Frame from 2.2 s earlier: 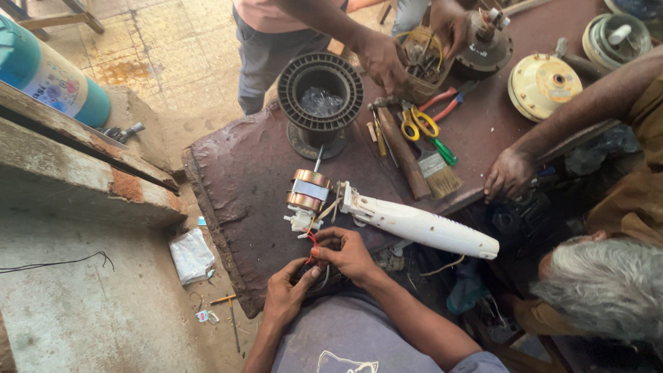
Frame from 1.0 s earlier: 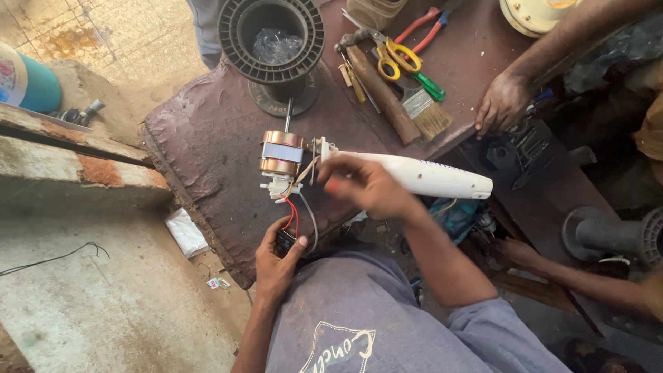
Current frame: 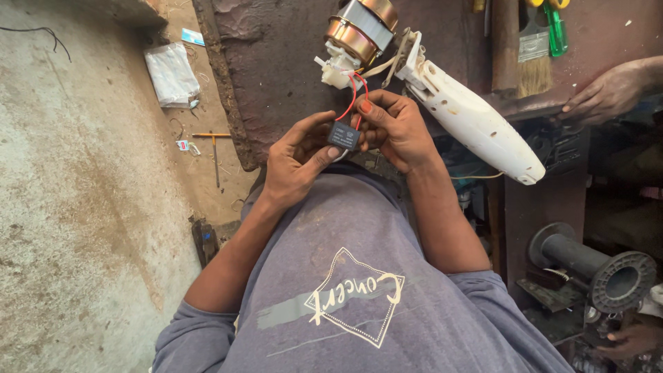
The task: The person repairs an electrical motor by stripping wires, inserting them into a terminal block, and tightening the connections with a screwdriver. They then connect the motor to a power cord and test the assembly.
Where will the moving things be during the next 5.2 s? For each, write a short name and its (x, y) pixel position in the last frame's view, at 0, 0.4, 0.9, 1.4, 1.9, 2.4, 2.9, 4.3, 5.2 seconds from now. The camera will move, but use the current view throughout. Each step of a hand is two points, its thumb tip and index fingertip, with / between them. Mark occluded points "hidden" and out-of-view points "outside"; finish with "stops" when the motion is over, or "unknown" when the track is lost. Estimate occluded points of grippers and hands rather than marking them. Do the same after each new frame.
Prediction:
black capacitor with red leads: (344, 136) (344, 135) (274, 80) (326, 86) (335, 100) (351, 94) (396, 95) (361, 93) (389, 102)
grey cable with coloured wire ends: (342, 155) (344, 148) (347, 136) (348, 150) stops
left hand: (336, 152)/(330, 113) (335, 151)/(331, 114) (283, 106)/(260, 58) (319, 95)/(324, 47) (321, 101)/(331, 69) (331, 96)/(345, 62) (322, 90)/(327, 74) (327, 72)/(329, 63) (314, 94)/(311, 84)
right hand: (369, 104)/(358, 108) (371, 104)/(358, 108) (357, 124)/(353, 121) (345, 107)/(346, 65) (345, 121)/(358, 77) (341, 112)/(361, 73) (384, 115)/(413, 73) (341, 108)/(364, 92) (371, 143)/(382, 129)

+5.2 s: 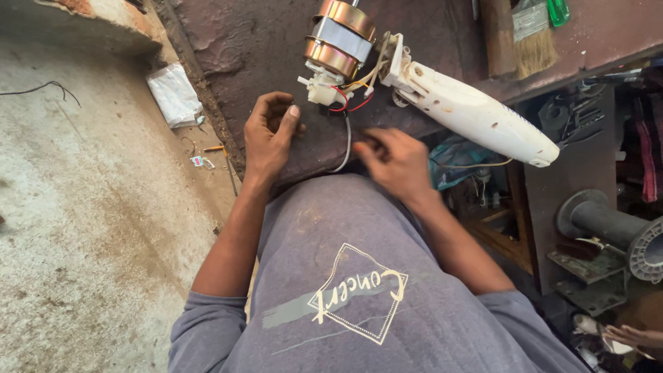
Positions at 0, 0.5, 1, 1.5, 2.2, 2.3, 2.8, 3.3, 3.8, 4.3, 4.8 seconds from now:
fan motor with white plastic stand: (420, 83) (420, 83) (459, 73) (435, 87) (414, 120) (408, 123) (364, 153) (334, 123) (333, 109) (335, 116) (319, 118)
left hand: (295, 108)/(291, 99) (314, 112)/(312, 102) (320, 111)/(319, 102) (351, 102)/(305, 22) (351, 73)/(307, 5) (337, 65)/outside outside/(301, 15) (288, 4)/(247, 46) (280, 63)/(244, 28) (268, 63)/(234, 31) (249, 111)/(202, 87)
right hand: (357, 147)/(366, 133) (398, 120)/(410, 106) (426, 100)/(456, 50) (432, 102)/(438, 57) (402, 142)/(391, 106) (396, 141)/(382, 103) (393, 147)/(359, 145) (349, 143)/(328, 131) (347, 133)/(333, 89) (313, 63)/(307, 50) (370, 82)/(367, 52)

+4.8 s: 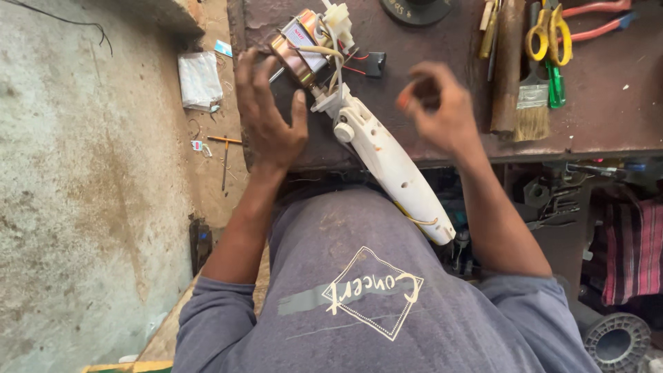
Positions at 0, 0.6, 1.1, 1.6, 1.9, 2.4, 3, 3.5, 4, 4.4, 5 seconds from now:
fan motor with white plastic stand: (354, 119) (371, 105) (296, 65) stops
grey cable with coloured wire ends: (340, 73) (340, 73) (340, 73) (454, 139) (489, 144) (463, 104) (431, 101) (411, 105) (406, 88) (399, 92) (397, 84)
left hand: (297, 92)/(268, 55) (325, 70)/(289, 17) (313, 38)/outside (398, 160)/(405, 159) (406, 180)/(403, 186) (383, 143)/(383, 137) (342, 130)/(339, 122) (234, 92)/(242, 105) (315, 141)/(310, 137) (339, 126)/(341, 116) (330, 111)/(340, 109)
right hand: (409, 100)/(415, 73) (392, 162)/(408, 118) (401, 142)/(412, 139) (453, 148)/(448, 149) (503, 132)/(494, 133) (473, 105)/(481, 92) (441, 88)/(451, 75) (465, 136)/(471, 126) (343, 150)/(340, 134) (346, 150)/(351, 136) (379, 128)/(382, 121)

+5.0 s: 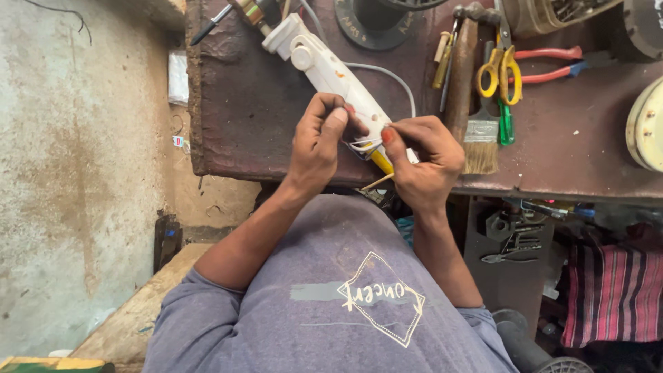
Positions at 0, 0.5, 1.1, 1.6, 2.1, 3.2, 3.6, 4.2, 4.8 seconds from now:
grey cable with coloured wire ends: (408, 93) (410, 98) (407, 89) (405, 77) (370, 131) (404, 136) stops
black two-strand power cord: (57, 9) (57, 9) (57, 9) (57, 9) (57, 9) (57, 9) (57, 9) (88, 138) outside
left hand: (339, 108)/(348, 108) (323, 97)/(321, 91) (341, 109)/(338, 102) (360, 130)/(354, 117) (307, 107)/(301, 98) (255, 150)/(247, 134) outside outside (169, 60)/(200, 69)
right hand: (388, 133)/(391, 127) (353, 139)/(356, 137) (386, 139)/(393, 125) (390, 123)/(397, 113) (396, 83)/(390, 87) (339, 153)/(344, 147) (277, 155)/(281, 146) (165, 76)/(155, 87) (179, 126)/(177, 124)

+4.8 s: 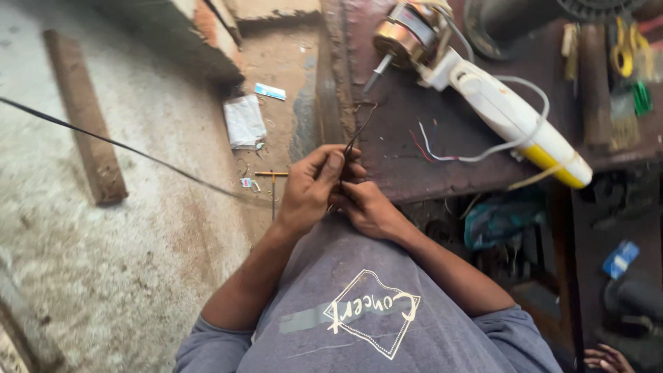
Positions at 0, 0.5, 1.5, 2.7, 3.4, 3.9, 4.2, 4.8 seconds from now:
black two-strand power cord: (197, 180) (307, 146) (266, 149) (210, 158) (240, 160) (244, 164) (248, 161) (248, 157)
left hand: (335, 158)/(352, 156) (436, 169)/(435, 174) (424, 136)/(417, 139) (408, 155)/(403, 151) (418, 144)/(411, 142) (427, 131)/(418, 129) (436, 132)/(429, 129) (446, 131)/(438, 128)
right hand: (333, 200)/(328, 198) (443, 182)/(436, 168) (437, 173)/(439, 168) (418, 184)/(420, 181) stops

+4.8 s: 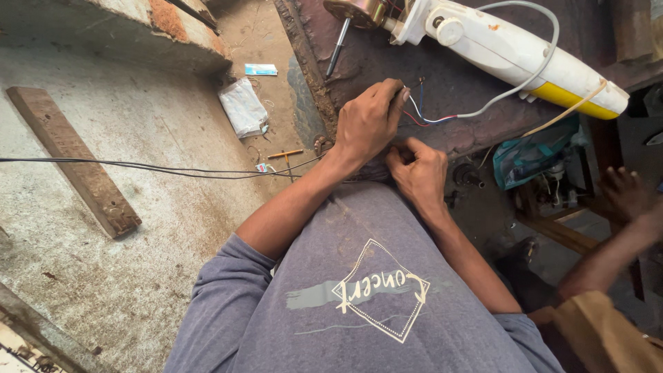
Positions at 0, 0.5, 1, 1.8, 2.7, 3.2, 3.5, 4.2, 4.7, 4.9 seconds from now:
black two-strand power cord: (197, 173) (197, 170) (198, 171) (198, 172) (199, 174) (198, 191) stops
left hand: (406, 91)/(398, 88) (407, 90)/(396, 91) (408, 89)/(397, 90) (406, 89)/(399, 87) (401, 88)/(395, 82) (384, 89)/(377, 88) (386, 87)/(378, 85) (386, 88)/(379, 85) (380, 104)/(377, 100) (373, 113)/(368, 110)

